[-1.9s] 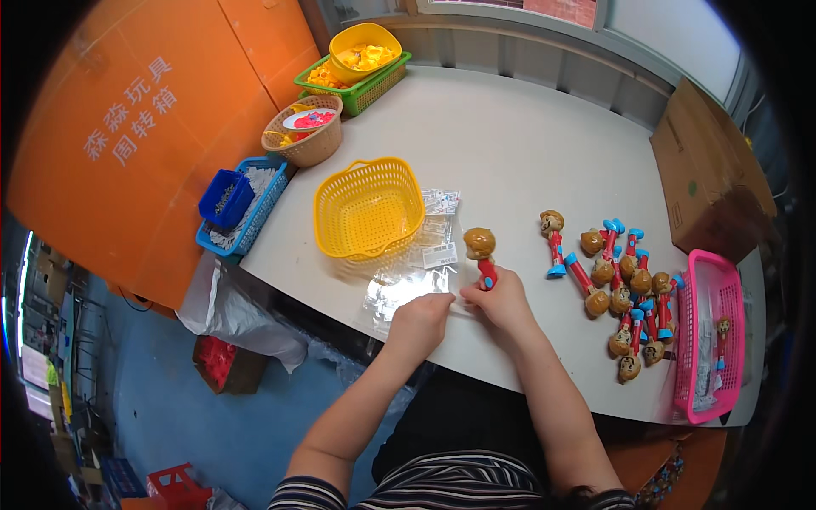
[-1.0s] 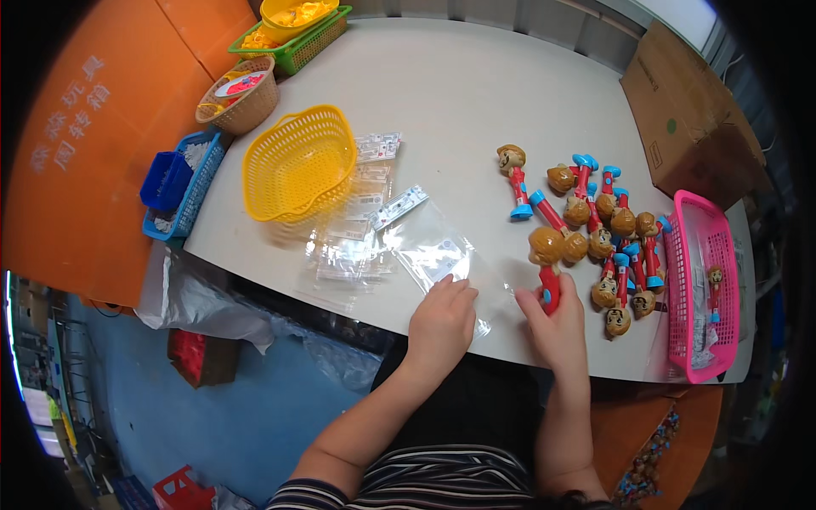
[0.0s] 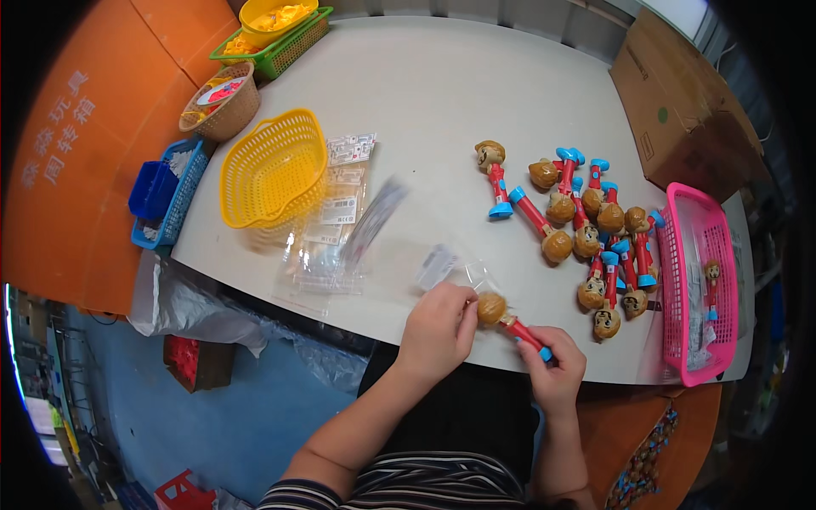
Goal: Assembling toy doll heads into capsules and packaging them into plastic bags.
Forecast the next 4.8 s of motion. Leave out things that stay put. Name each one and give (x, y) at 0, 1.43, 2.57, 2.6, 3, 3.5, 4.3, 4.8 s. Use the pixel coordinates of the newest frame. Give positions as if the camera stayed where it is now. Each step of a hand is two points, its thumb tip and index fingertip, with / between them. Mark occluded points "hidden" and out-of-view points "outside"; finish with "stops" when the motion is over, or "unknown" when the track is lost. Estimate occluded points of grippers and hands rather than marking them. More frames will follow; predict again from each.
red toy doll with brown head and blue base: (511, 324) (493, 293) (499, 282) (500, 282) (484, 276) (480, 282) (473, 266) (476, 269)
clear plastic bag with printed header: (427, 259) (475, 268) (499, 275) (500, 274) (483, 270) (478, 271) (472, 261) (471, 261)
left hand: (475, 306)/(473, 300) (510, 345)/(514, 333) (499, 335)/(497, 324) (500, 334)/(498, 324) (505, 341)/(503, 330) (504, 346)/(506, 328) (507, 341)/(520, 314) (523, 342)/(525, 329)
right hand: (523, 346)/(532, 330) (518, 339)/(544, 311) (509, 354)/(515, 350) (509, 355)/(514, 351) (513, 339)/(521, 319) (505, 339)/(514, 323) (536, 336)/(542, 315) (535, 326)/(524, 331)

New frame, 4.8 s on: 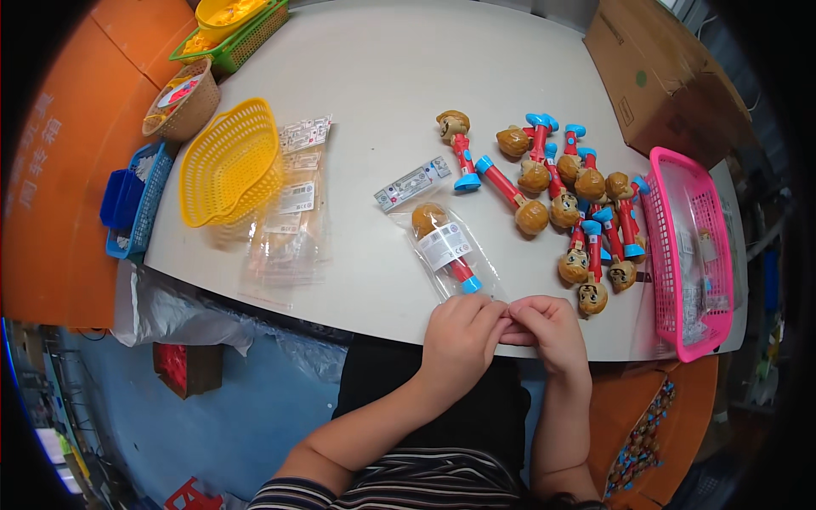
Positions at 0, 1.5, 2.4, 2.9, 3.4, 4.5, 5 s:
red toy doll with brown head and blue base: (446, 247) (453, 249) (451, 255) (451, 259) (461, 251) (476, 261) (475, 263)
clear plastic bag with printed header: (440, 240) (447, 241) (444, 250) (448, 251) (458, 243) (474, 254) (474, 255)
left hand: (502, 322)/(503, 309) (223, 156)/(213, 146) (443, 346)/(446, 337) (439, 328)/(434, 326) (439, 308)/(434, 301) (451, 323)/(450, 319) (453, 324)/(451, 321)
right hand: (515, 305)/(503, 311) (521, 307)/(509, 315) (499, 330)/(498, 320) (500, 316)/(502, 313) (507, 295)/(504, 305) (510, 303)/(509, 312) (517, 304)/(509, 297)

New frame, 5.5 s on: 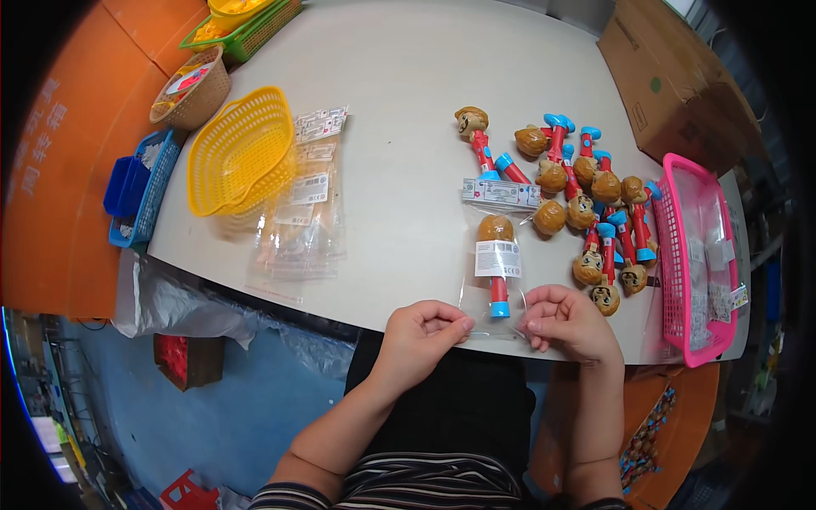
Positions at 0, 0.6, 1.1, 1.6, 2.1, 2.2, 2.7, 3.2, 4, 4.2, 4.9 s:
red toy doll with brown head and blue base: (497, 264) (499, 268) (494, 294) (343, 395) hidden hidden hidden hidden hidden hidden hidden
clear plastic bag with printed header: (497, 258) (500, 262) (496, 287) (338, 386) hidden hidden hidden hidden hidden hidden hidden
clear plastic bag with printed header: hidden hidden hidden hidden (306, 205) (306, 205) (316, 205) (333, 206) (376, 215) (395, 224) (474, 232)
clear plastic bag with printed header: hidden hidden hidden hidden hidden hidden hidden (341, 194) (358, 210) (373, 203) (382, 189)
left hand: (467, 324)/(466, 319) (470, 327)/(465, 321) (457, 347)/(451, 328) (342, 400)/(342, 349) (307, 303)/(315, 294) (317, 311)/(320, 301) (315, 272)/(307, 259) (327, 264)/(321, 254) (415, 291)/(389, 240) (387, 276)/(359, 231) (422, 244)/(398, 194)
right hand: (530, 321)/(526, 307) (528, 325)/(526, 311) (518, 350)/(514, 350) (508, 377)/(502, 368) (507, 324)/(503, 318) (515, 321)/(512, 316) (526, 301)/(528, 301) (424, 294)/(427, 287) (446, 243)/(444, 255) (462, 237)/(464, 256) (534, 285)/(531, 289)

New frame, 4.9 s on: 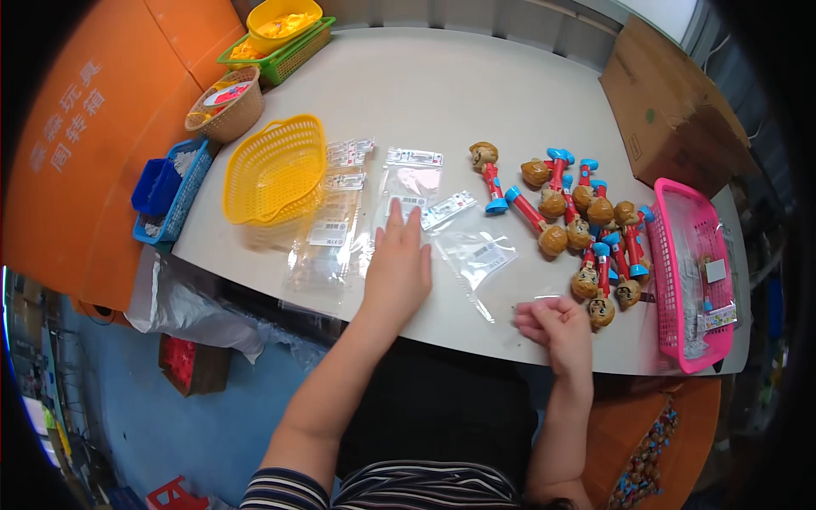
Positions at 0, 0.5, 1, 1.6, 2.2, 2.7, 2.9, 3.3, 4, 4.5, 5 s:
red toy doll with brown head and blue base: (537, 222) (537, 222) (537, 222) (533, 291) (529, 318) (519, 307) (519, 311) (490, 315) (475, 289) (456, 273) (458, 259)
clear plastic bag with printed header: (483, 255) (453, 262) (464, 243) (457, 253) (435, 263) (448, 258) (456, 257) (437, 266) (453, 261) (443, 265) (455, 259)
left hand: (438, 261)/(419, 216) (497, 323)/(495, 289) (475, 304)/(476, 286) (488, 307)/(484, 298) (488, 304)/(485, 299) (504, 305)/(502, 299) (485, 290)/(486, 287) (499, 307)/(498, 301) (497, 323)/(499, 316) (480, 333)/(481, 319) (472, 312)/(480, 286)
right hand: (537, 300)/(534, 304) (502, 299)/(519, 307) (530, 262)/(541, 256) (558, 278)/(558, 262) (544, 322)/(558, 325) (539, 318)/(536, 315) (558, 324)/(535, 321) (507, 342)/(507, 327) (507, 336)/(524, 320) (492, 312)/(504, 288) (491, 314)/(494, 309)

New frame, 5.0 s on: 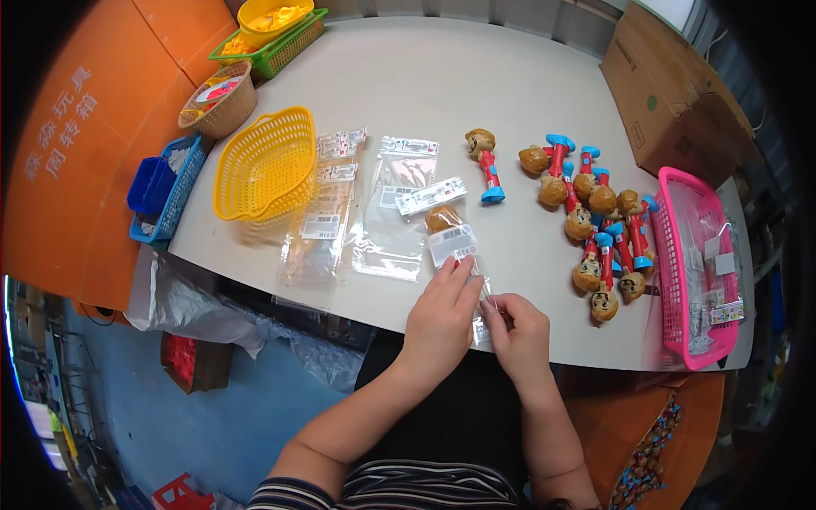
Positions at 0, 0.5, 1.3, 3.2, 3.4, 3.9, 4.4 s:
red toy doll with brown head and blue base: (454, 250) (452, 249) (459, 251) (463, 255) (468, 255) (458, 270) (458, 270)
clear plastic bag with printed header: (451, 250) (453, 245) (459, 247) (466, 254) (468, 254) (456, 268) (455, 266)
left hand: (468, 304)/(477, 278) (490, 342)/(493, 328) (475, 351)/(474, 343) (449, 348)/(475, 316) (464, 341)/(481, 324) (428, 338)/(430, 327) (433, 346)/(438, 334)
right hand: (488, 306)/(491, 301) (498, 313)/(480, 317) (497, 311)/(483, 318) (502, 325)/(493, 325) (507, 327)/(500, 324) (509, 342)/(509, 325) (489, 353)/(479, 342)

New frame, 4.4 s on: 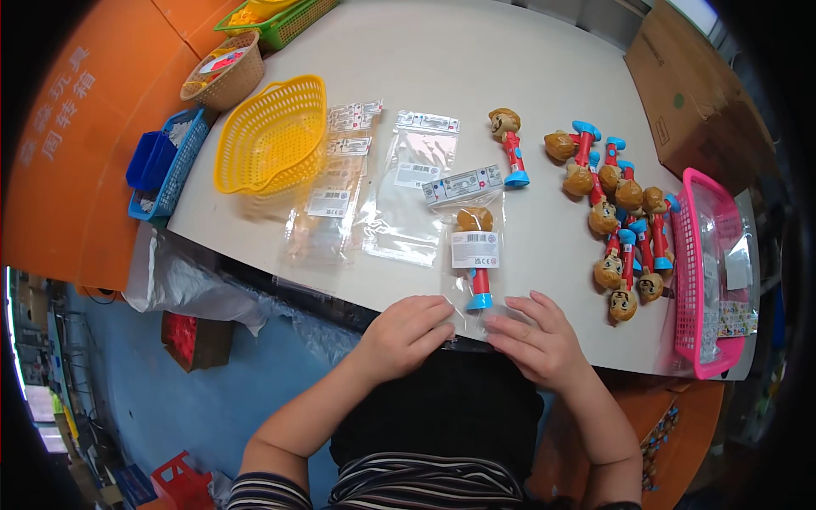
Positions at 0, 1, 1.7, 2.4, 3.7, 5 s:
red toy doll with brown head and blue base: (477, 258) (468, 266) (474, 275) (467, 289) (470, 314) (485, 308)
clear plastic bag with printed header: (474, 252) (466, 265) (475, 270) (468, 283) (466, 300) (477, 299)
left hand: (446, 336)/(453, 325) (429, 342)/(431, 331) (433, 345)/(433, 334) (434, 353)/(425, 331) (471, 289)/(459, 258) (448, 266)/(463, 255)
right hand: (503, 347)/(496, 335) (499, 348)/(485, 341) (500, 349)/(504, 344) (502, 351)/(516, 352) (474, 363)/(477, 336) (483, 367)/(488, 336)

